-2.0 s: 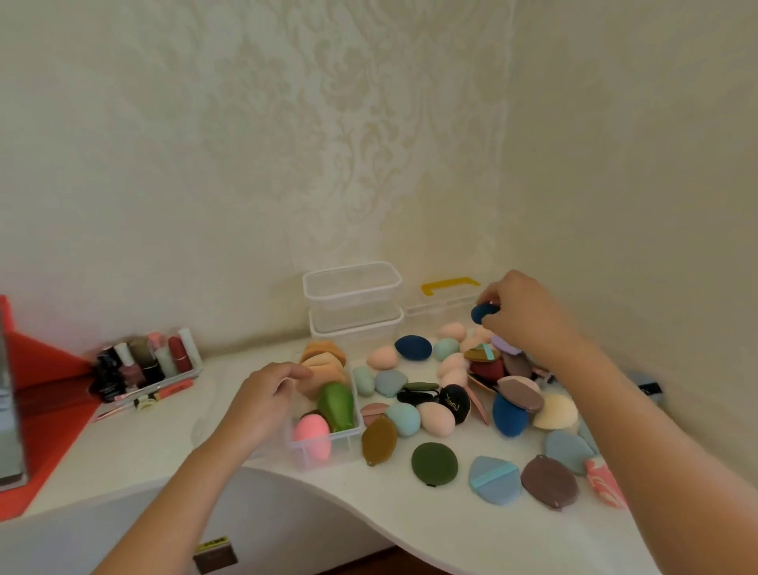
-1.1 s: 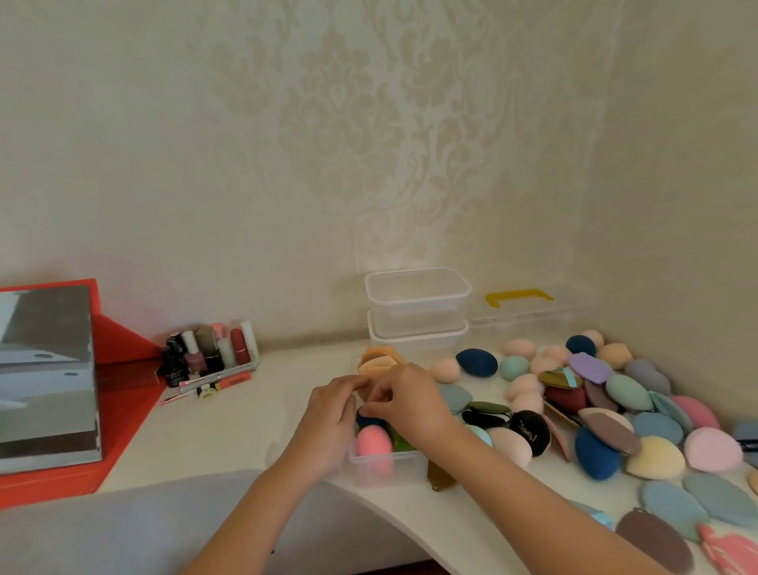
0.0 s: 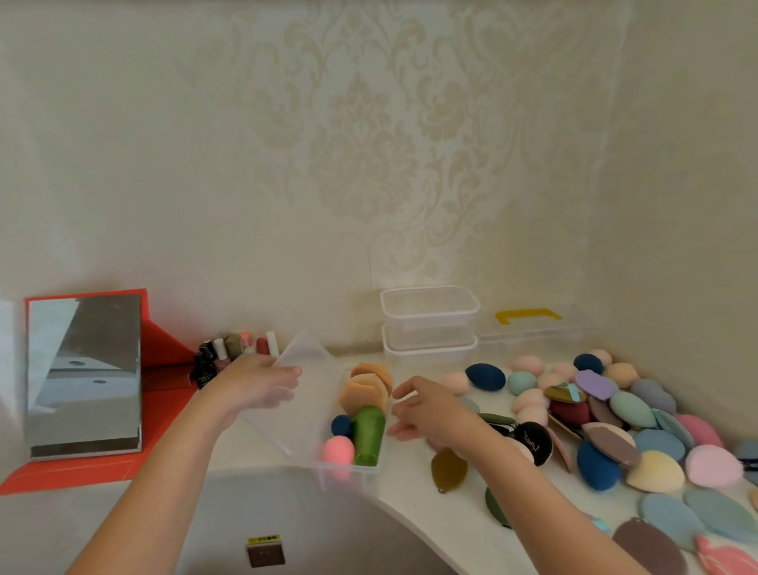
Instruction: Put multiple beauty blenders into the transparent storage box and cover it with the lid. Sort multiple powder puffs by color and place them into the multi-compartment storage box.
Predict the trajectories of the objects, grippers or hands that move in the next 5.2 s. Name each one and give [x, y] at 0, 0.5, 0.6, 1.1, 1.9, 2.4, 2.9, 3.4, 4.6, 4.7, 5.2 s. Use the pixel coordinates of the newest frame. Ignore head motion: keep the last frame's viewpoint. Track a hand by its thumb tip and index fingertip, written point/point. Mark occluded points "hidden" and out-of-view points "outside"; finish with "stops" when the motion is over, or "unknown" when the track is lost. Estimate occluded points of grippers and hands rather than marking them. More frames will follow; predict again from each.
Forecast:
clear storage box with hinged lid: [356, 429] [351, 427] [352, 421] [339, 423] [329, 411] [327, 388] [325, 371] stops
multi-compartment box with yellow handle: [531, 336] [531, 336] [531, 336] [531, 336] [531, 336] [531, 336] [531, 336] [531, 336] [537, 265] [536, 254] [462, 311]
mint green beauty blender: [404, 432] [404, 432] [404, 432] [404, 432] [404, 432] [390, 434] [421, 414] [431, 417] stops
left hand: [302, 371]/[300, 375] [344, 472]/[345, 384] [328, 470]/[349, 383] [356, 447]/[324, 376] [323, 440]/[310, 372] [315, 401]/[330, 366] [309, 380]/[329, 352] [354, 368]/[357, 343] [440, 340]/[428, 297] [446, 319]/[426, 284] [376, 298]/[389, 306]
right hand: [396, 411]/[393, 397] [397, 408]/[386, 368] [399, 409]/[363, 364] [383, 408]/[360, 390] [374, 398]/[362, 391] [368, 449]/[372, 418] [422, 397]/[405, 393] [480, 367]/[460, 362] [574, 265]/[571, 256] [578, 255]/[576, 242] [490, 311]/[480, 280]

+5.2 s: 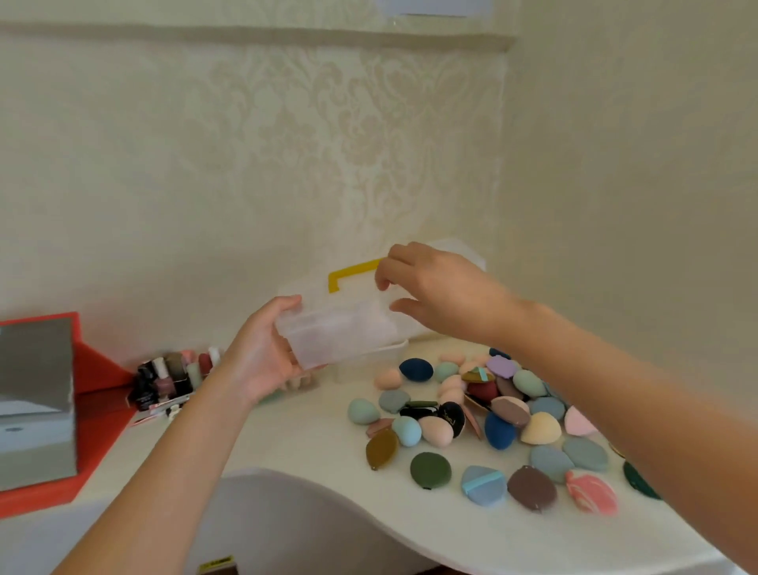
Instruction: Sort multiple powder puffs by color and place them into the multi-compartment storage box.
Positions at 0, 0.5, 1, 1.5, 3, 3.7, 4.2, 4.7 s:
multi-compartment box with yellow handle: [373, 308] [247, 425] [255, 428] [254, 427] [263, 420] [269, 430] [257, 436] [276, 428]
left hand: [303, 303]/[315, 308] [174, 410]/[189, 410] [181, 420]/[174, 414] [214, 454]/[213, 410] [234, 406]/[217, 405] [233, 434]/[231, 403] [163, 397]/[165, 405] [174, 398]/[169, 401]
right hand: [394, 306]/[384, 282] [302, 437]/[298, 392] [305, 414]/[293, 399] [311, 412]/[300, 401] [323, 417]/[326, 373] [326, 437]/[330, 387] [320, 412]/[325, 393] [377, 388]/[363, 376]

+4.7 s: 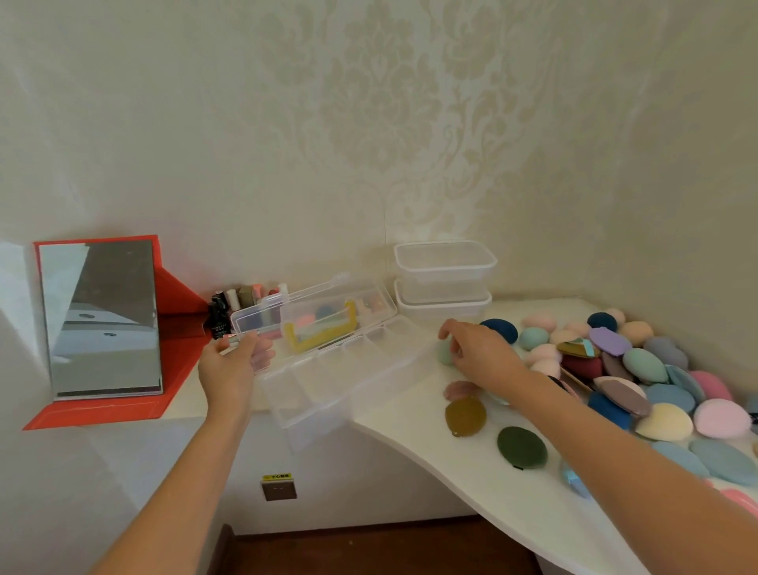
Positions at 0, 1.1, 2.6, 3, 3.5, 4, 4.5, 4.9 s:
multi-compartment box with yellow handle: [349, 377] [367, 391] [409, 385] [409, 383] [409, 378] stops
mustard brown powder puff: [465, 416] [459, 385] [417, 448] stops
olive green powder puff: [521, 447] [521, 447] [524, 451] [525, 405] [415, 401] [409, 430] [433, 430] [433, 430]
left hand: [250, 334]/[244, 336] [288, 441]/[303, 420] [416, 435]/[402, 428] [410, 439]/[407, 423] [416, 447]/[406, 435] [417, 451]/[402, 424] [422, 444]/[413, 419] [420, 450]/[428, 425]
right hand: [459, 348]/[442, 334] [462, 387]/[466, 375] [514, 447]/[490, 403] [511, 396]/[508, 388] [407, 386]/[402, 378] [412, 412]/[405, 421] [505, 345]/[500, 346] [492, 369]/[494, 356]

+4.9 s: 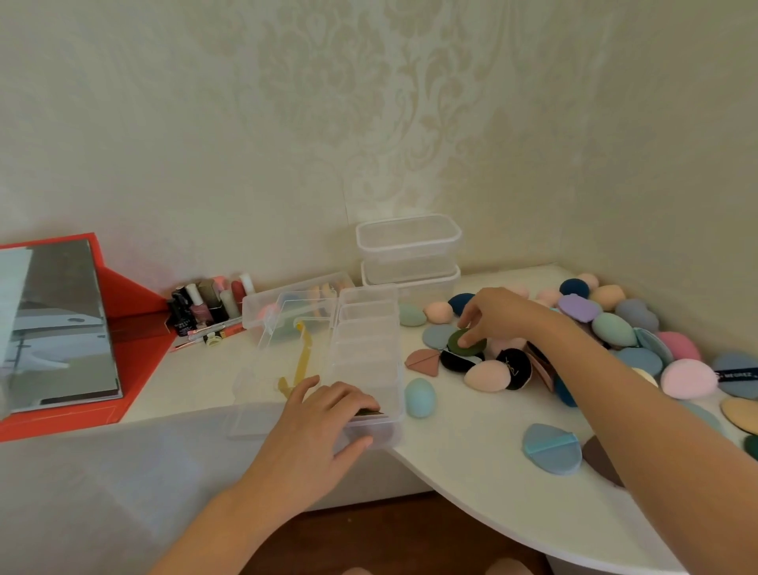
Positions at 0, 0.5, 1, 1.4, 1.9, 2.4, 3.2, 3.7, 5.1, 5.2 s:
olive green powder puff: [465, 343] [401, 347] [367, 408] [358, 419] [388, 414] stops
mustard puff with turquoise ribbon: [548, 319] [548, 319] [548, 319] [548, 319] [522, 300] [493, 278] [376, 397] [367, 426] [388, 407] [388, 407]
blue puff with turquoise ribbon: [552, 448] [552, 448] [552, 448] [552, 448] [552, 448] [552, 448] [552, 448] [552, 448] [538, 432] [532, 411]
left hand: [376, 435]/[384, 408] [380, 432]/[375, 417] [377, 448]/[371, 421] [383, 431]/[369, 387] [398, 420]/[392, 403] [404, 421]/[395, 393] [393, 433]/[395, 419] [384, 441]/[380, 419] [401, 419]/[380, 400] [401, 421]/[392, 390]
right hand: [458, 345]/[461, 331] [405, 336]/[403, 328] [374, 392]/[362, 388] [370, 392]/[377, 399] [539, 322]/[526, 293] [493, 275]/[476, 273] [377, 384]/[389, 381] [389, 379]/[391, 396] [531, 414]/[556, 409] [520, 381]/[551, 383]

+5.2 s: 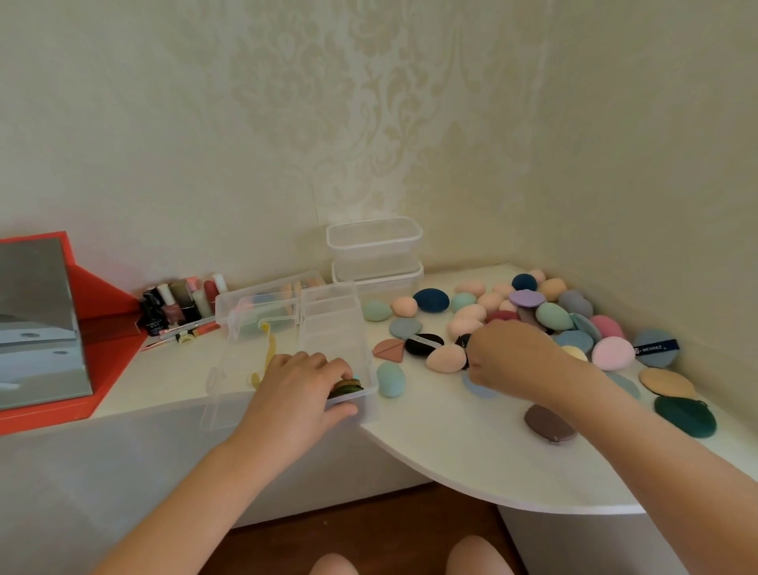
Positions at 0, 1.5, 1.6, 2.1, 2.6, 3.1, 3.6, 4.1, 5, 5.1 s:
multi-compartment box with yellow handle: [334, 347] [332, 343] [334, 342] [346, 344] stops
blue puff with turquoise ribbon: [480, 382] [364, 373] stops
small grey-blue powder puff: [405, 327] [400, 328] [402, 329] [364, 319] [362, 351] [359, 370] hidden hidden hidden hidden
grey-blue teardrop powder puff: [571, 395] [571, 395] [571, 395] [571, 395] [571, 395] [571, 395] [571, 395] [568, 392] [351, 348] [353, 352]
left hand: [365, 396]/[357, 369] [363, 404]/[354, 367] [363, 397]/[356, 366] [381, 400]/[369, 364] [388, 406]/[366, 373] [387, 399]/[357, 347] [392, 393]/[386, 356] [394, 393]/[385, 354] [394, 404]/[373, 362] [391, 405]/[371, 370]
right hand: [471, 358]/[495, 357] [411, 317]/[416, 320] [416, 322]/[418, 318] [371, 308]/[359, 303] [362, 340]/[353, 337] [363, 353]/[354, 360] [563, 340]/[571, 327] [569, 399]/[591, 386] [357, 346]/[351, 344] [362, 348]/[353, 345]

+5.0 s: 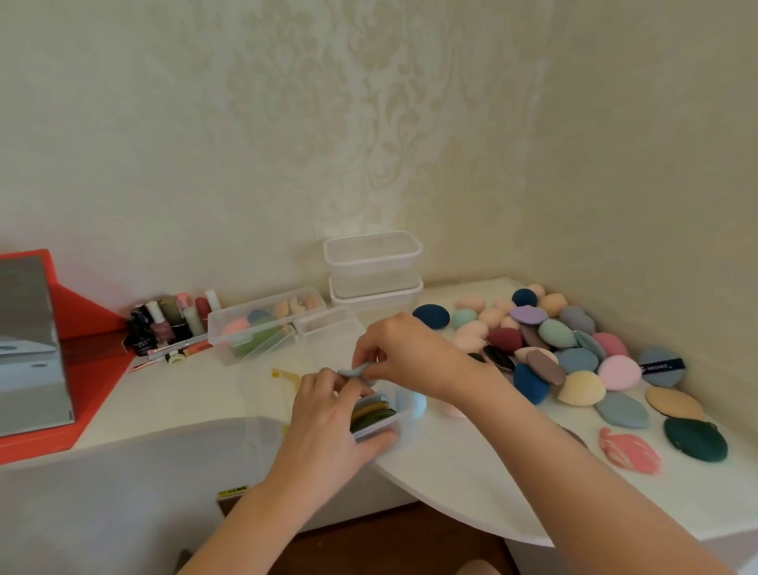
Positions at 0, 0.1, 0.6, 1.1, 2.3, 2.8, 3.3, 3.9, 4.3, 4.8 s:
grey-blue teardrop powder puff: [354, 372] [356, 376] [366, 395] hidden hidden hidden hidden hidden hidden hidden
grey-blue oval powder puff: [622, 410] [622, 410] [622, 410] hidden [517, 318] [371, 369] [370, 376] [368, 389] [373, 393] hidden
left hand: [400, 431]/[377, 386] [398, 434]/[375, 394] [398, 429]/[372, 388] [403, 426]/[375, 375] [407, 425]/[383, 376] [403, 427]/[383, 383] [399, 427]/[385, 378] [400, 428]/[392, 376] [401, 427]/[388, 385] [398, 412]/[392, 369]
right hand: [361, 369]/[354, 368] [366, 372]/[356, 369] [376, 368]/[364, 378] [493, 318]/[497, 329] [532, 312]/[521, 311] [374, 354]/[367, 350] [377, 361]/[392, 366] [374, 373]/[380, 384] [374, 371]/[387, 380] [559, 320]/[574, 328]

